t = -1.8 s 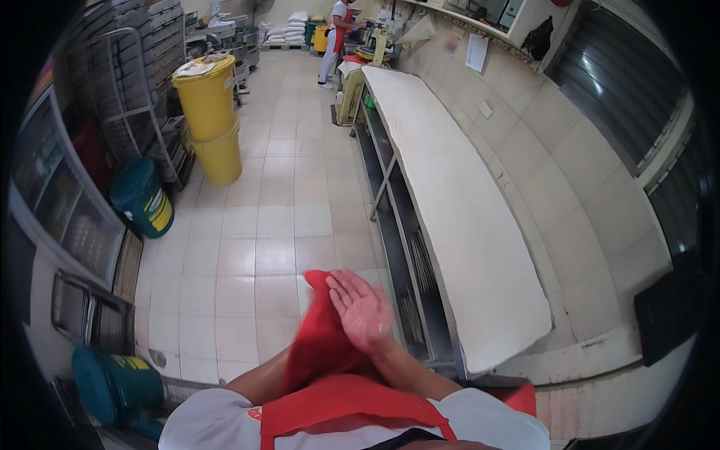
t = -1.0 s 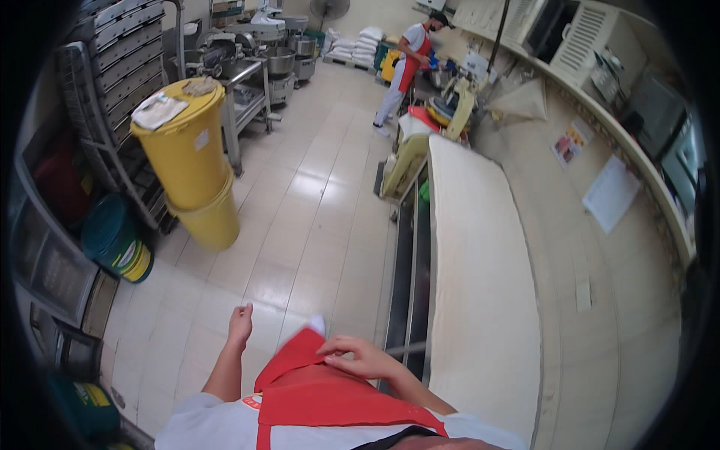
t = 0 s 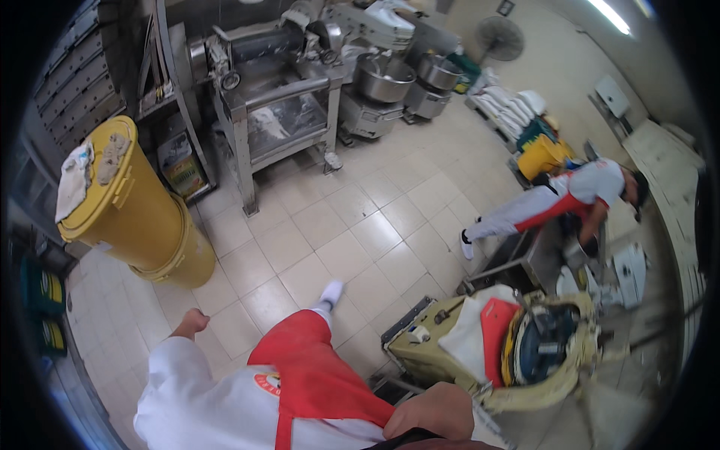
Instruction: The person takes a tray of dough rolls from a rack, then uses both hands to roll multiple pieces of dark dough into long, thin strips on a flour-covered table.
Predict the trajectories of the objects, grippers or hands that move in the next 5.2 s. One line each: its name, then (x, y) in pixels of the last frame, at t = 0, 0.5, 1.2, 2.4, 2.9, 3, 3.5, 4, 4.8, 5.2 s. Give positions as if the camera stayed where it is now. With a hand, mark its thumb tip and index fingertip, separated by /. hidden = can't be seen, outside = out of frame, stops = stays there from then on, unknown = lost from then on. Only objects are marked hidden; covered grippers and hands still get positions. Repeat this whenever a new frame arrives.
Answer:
yellow bucket lid: hidden hidden (429, 40) (429, 40) (429, 40) (429, 40) (429, 40) (419, 35) (442, 56) (441, 53)
left hand: (205, 320)/(199, 321) (416, 179)/(408, 179) (396, 159)/(387, 160) (461, 77)/(458, 79) (449, 56)/(448, 59) (444, 55)/(444, 57) (422, 55)/(419, 59) (422, 46)/(420, 50) (459, 64)/(456, 66) (457, 62)/(454, 62)
right hand: outside (542, 183)/(529, 187) (536, 109)/(530, 107) (497, 82)/(495, 82) (501, 103)/(500, 105) (497, 97)/(496, 99) (447, 36)/(445, 36) (409, 26)/(405, 24) (403, 27)/(400, 26) (403, 26)/(399, 25)

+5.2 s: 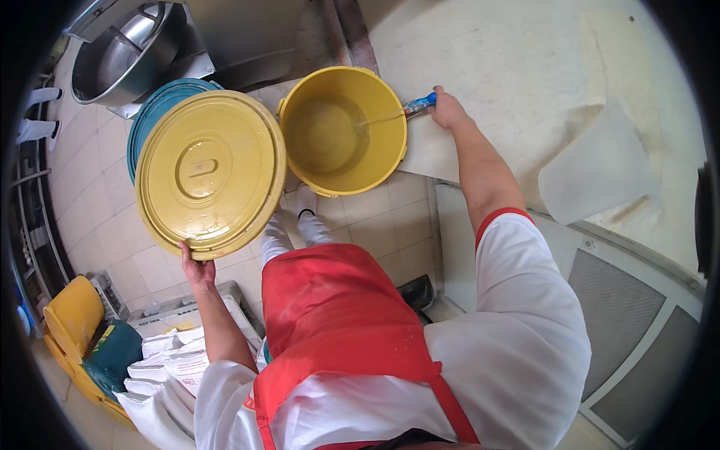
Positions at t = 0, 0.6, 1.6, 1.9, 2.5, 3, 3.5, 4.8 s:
yellow bucket lid: (210, 174) (210, 153) (233, 127) (233, 127) (233, 127) (233, 127) (233, 127) hidden
left hand: (179, 240)/(188, 234) (186, 210)/(194, 204) (246, 257)/(239, 255) (210, 299)/(206, 298) (185, 305)/(186, 309) (44, 321)/(41, 308) unknown
right hand: (433, 107)/(436, 90) (417, 244)/(423, 234) (396, 232)/(398, 226) (345, 207)/(348, 201) (237, 258)/(244, 246) (117, 248)/(128, 246) unknown

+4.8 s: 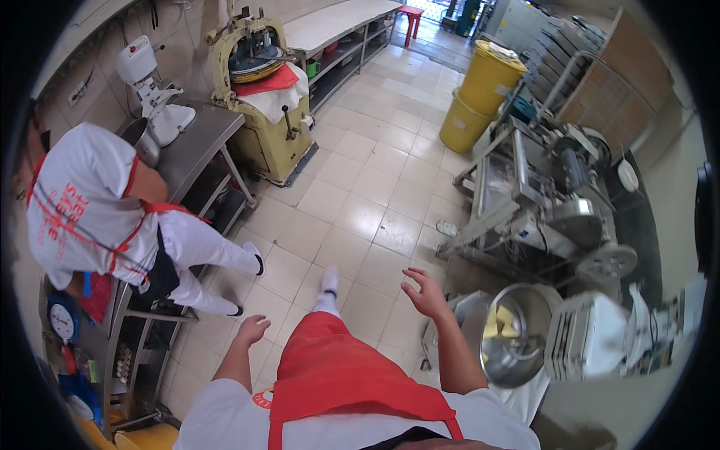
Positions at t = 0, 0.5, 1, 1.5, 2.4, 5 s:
left hand: (265, 324)/(259, 318) (319, 187)/(314, 191) (348, 117)/(344, 121) (356, 87)/(352, 92) (378, 52)/(373, 55) unknown
right hand: (398, 287)/(402, 273) (413, 173)/(414, 175) (419, 78)/(419, 80) (437, 107)/(440, 113) (449, 55)/(451, 58) unknown

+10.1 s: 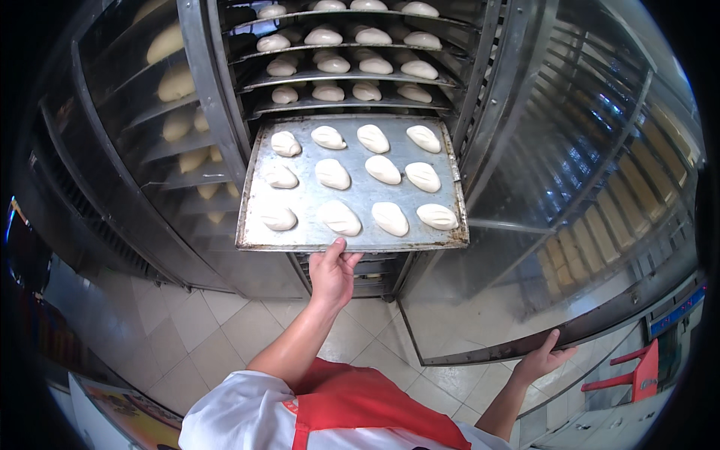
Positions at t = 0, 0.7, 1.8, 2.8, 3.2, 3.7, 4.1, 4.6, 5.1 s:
metal-framed clear rack door: (557, 202) (564, 210) (405, 188) (380, 133) (380, 133) hidden hidden hidden hidden
metal tray of dough rolls: (352, 183) (350, 146) (354, 119) hidden hidden hidden hidden hidden hidden
left hand: (339, 236)/(346, 230) (337, 177)/(347, 171) (251, 327)/(251, 327) (305, 368)/(330, 372) (426, 391)/(431, 393) (464, 332)/(462, 336) (588, 345)/(584, 342) (590, 317)/(584, 316) (618, 304)/(614, 301)
right hand: (558, 332)/(572, 330) (509, 356)/(532, 344) (323, 293)/(323, 303) (358, 343)/(366, 338) outside (490, 449)/outside (549, 429)/(543, 431) (603, 383)/(599, 386) (654, 318)/(653, 317)

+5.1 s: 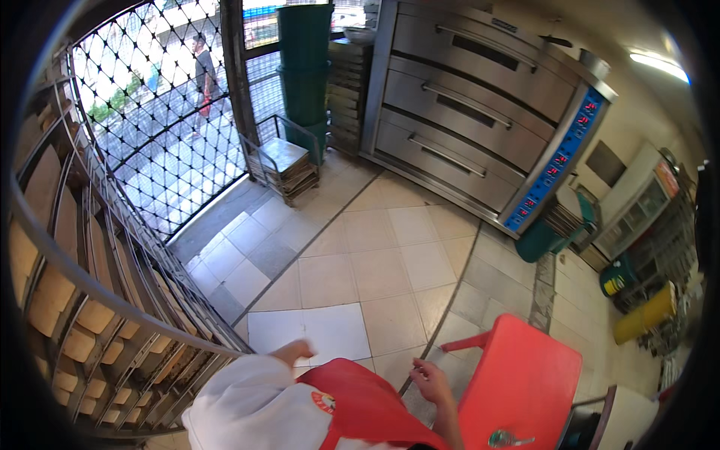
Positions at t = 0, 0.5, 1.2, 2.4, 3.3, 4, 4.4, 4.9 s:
left hand: (318, 355)/(307, 352) (433, 278)/(424, 277) (516, 225)/(513, 227) (641, 341)/(633, 349) unknown
right hand: (411, 372)/(415, 362) (481, 320)/(481, 320) (547, 295)/(546, 301) (640, 353)/(634, 360) unknown

